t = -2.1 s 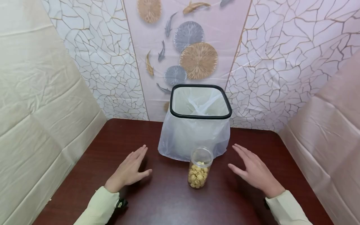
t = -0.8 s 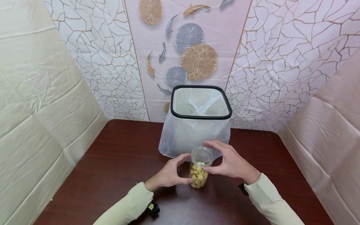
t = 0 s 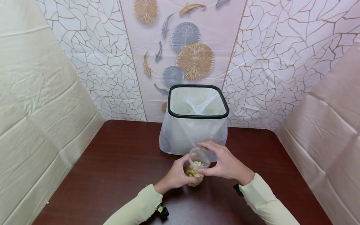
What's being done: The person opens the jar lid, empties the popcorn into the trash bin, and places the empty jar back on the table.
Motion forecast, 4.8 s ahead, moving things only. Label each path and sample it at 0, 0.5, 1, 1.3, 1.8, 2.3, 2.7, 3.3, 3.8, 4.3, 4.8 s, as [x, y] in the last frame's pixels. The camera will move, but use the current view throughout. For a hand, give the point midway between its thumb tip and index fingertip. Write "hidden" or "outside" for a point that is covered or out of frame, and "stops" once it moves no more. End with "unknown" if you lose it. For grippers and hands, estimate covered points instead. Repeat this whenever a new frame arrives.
clear plastic jar: [196, 169] [185, 165] [179, 164] [177, 164] [176, 166] stops
clear round jar lid: [200, 157] [192, 157] [191, 159] [190, 159] [191, 162] [191, 167] [191, 169] [192, 163] [193, 163] stops
yellow popcorn: [195, 173] [182, 167] [174, 166] [173, 166] [172, 168] [172, 170] [173, 172] [173, 168] stops
left hand: [205, 167] [193, 163] [185, 161] [182, 161] [182, 164] [183, 168] stops
right hand: [201, 157] [199, 157] [192, 158] [191, 160] [192, 163] [192, 167] [192, 169] [192, 163] [191, 164] stops

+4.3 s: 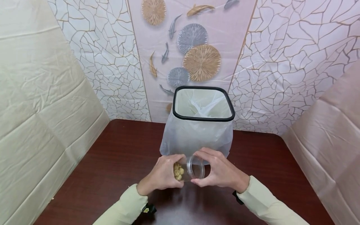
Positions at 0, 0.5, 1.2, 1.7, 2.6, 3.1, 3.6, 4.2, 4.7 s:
left hand: [189, 171] [190, 171] [187, 164] [189, 169] stops
right hand: [195, 170] [195, 169] [197, 161] [196, 167] [197, 162] [199, 163] [199, 163] [200, 161] [199, 165]

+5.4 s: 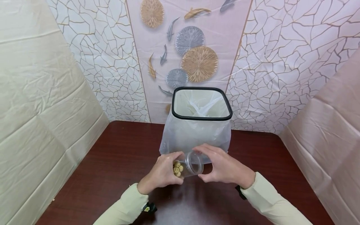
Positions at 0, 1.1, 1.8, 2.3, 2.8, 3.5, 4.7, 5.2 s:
clear plastic jar: [179, 167] [155, 163] [145, 161] [140, 146] [150, 113] [159, 96] [169, 87] [172, 85]
clear round jar lid: [195, 162] [234, 170] [238, 184] stops
yellow popcorn: [177, 169] [151, 166] [141, 164] [135, 150] [143, 115] [148, 95] [187, 104] hidden
left hand: [188, 168] [161, 161] [151, 160] [145, 147] [153, 117] [171, 98] [188, 84] [191, 86]
right hand: [199, 162] [236, 170] [240, 183] [242, 148] [237, 109] [224, 108] unknown

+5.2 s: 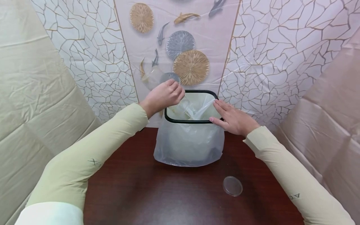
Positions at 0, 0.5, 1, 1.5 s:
clear plastic jar: [164, 88] [157, 88] [142, 113] [140, 151]
left hand: [183, 89] [167, 91] [151, 110] [149, 144]

